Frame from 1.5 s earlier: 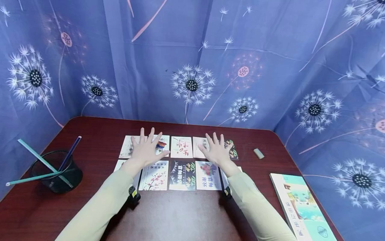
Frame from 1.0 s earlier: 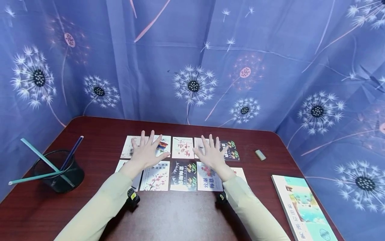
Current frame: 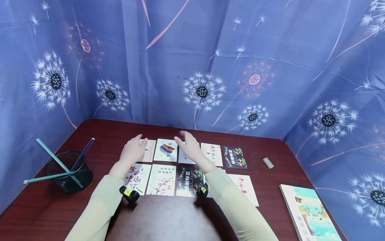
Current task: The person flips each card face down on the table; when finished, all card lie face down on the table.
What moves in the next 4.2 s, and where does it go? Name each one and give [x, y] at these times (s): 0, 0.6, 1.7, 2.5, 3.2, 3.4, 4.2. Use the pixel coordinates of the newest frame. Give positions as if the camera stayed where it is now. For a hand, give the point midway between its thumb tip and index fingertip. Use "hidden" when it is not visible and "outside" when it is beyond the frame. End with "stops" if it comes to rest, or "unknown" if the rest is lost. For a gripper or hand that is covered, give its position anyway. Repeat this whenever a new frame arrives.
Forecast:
cream card with dark lettering: [145, 150] [145, 150] [141, 147] [142, 148] [141, 142] [140, 138] [141, 145]
left hand: [145, 136] [130, 141] [128, 141] [131, 143] [129, 135] [131, 131] [137, 136]
right hand: [179, 135] [157, 144] [152, 149] [138, 143] [137, 136] [136, 134] [150, 141]

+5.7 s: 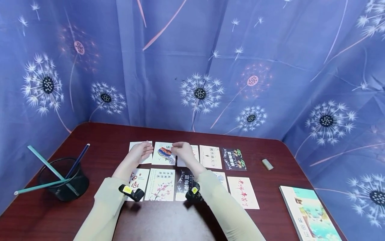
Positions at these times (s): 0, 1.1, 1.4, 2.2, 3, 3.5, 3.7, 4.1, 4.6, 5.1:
card with red and blue illustration: [164, 153] [165, 152] [165, 152] [166, 151] [163, 140] [162, 150] [163, 151] stops
left hand: [151, 143] [152, 142] [154, 143] [155, 141] [159, 133] [159, 140] [159, 142] [159, 144] unknown
right hand: [173, 147] [176, 150] [176, 150] [162, 146] [168, 137] [173, 145] [174, 148] [175, 150] [177, 150] [182, 147]

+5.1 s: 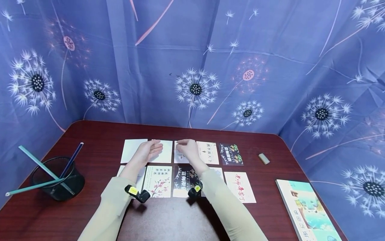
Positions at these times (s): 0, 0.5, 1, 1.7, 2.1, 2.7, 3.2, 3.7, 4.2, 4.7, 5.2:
white card with red calligraphy: [185, 152] [185, 152] [185, 152] [186, 152] [186, 152] [186, 151] [187, 151] [186, 148] [186, 141] [186, 144] [185, 150]
left hand: [160, 141] [173, 142] [174, 142] [172, 144] [173, 143] [176, 146] [176, 145] [177, 140] [181, 135] [183, 138] [179, 143]
right hand: [179, 144] [195, 145] [197, 149] [198, 150] [198, 151] [197, 149] [184, 146] [184, 143] [186, 137] [193, 139] [195, 146]

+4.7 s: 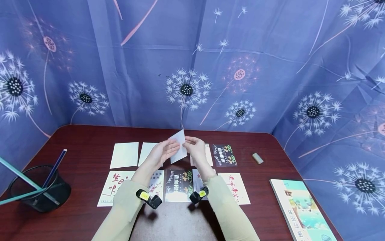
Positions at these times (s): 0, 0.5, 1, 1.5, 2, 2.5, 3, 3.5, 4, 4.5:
white card with red calligraphy: [177, 147] [177, 152] stops
left hand: [175, 140] [171, 145] [169, 146] [170, 147] [182, 145] [189, 145] [189, 146] [189, 147] [189, 145] [192, 147]
right hand: [186, 141] [188, 147] [188, 149] [191, 148] [205, 146] [210, 148] stops

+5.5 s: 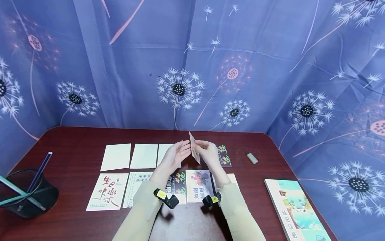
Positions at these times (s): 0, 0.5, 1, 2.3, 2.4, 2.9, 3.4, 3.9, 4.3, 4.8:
left hand: [188, 142] [193, 140] [190, 142] [187, 149] [189, 149] [206, 150] [209, 149] [208, 149] [206, 148] [209, 149]
right hand: [195, 144] [200, 140] [205, 147] [210, 150] [212, 149] [226, 149] [233, 151] stops

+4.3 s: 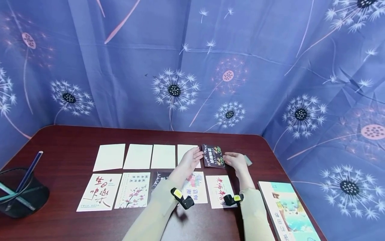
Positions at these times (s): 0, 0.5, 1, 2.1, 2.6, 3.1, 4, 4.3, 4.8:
dark card with colorful flowers: [213, 156] [214, 155] [214, 155] [216, 145] [215, 146] [215, 155] [213, 157] stops
left hand: [201, 149] [204, 151] [205, 151] [214, 144] [214, 145] [203, 150] [203, 155] [203, 155] [181, 154]
right hand: [226, 155] [226, 155] [219, 149] [217, 143] [225, 145] [225, 153] [226, 153] [225, 152] [205, 153]

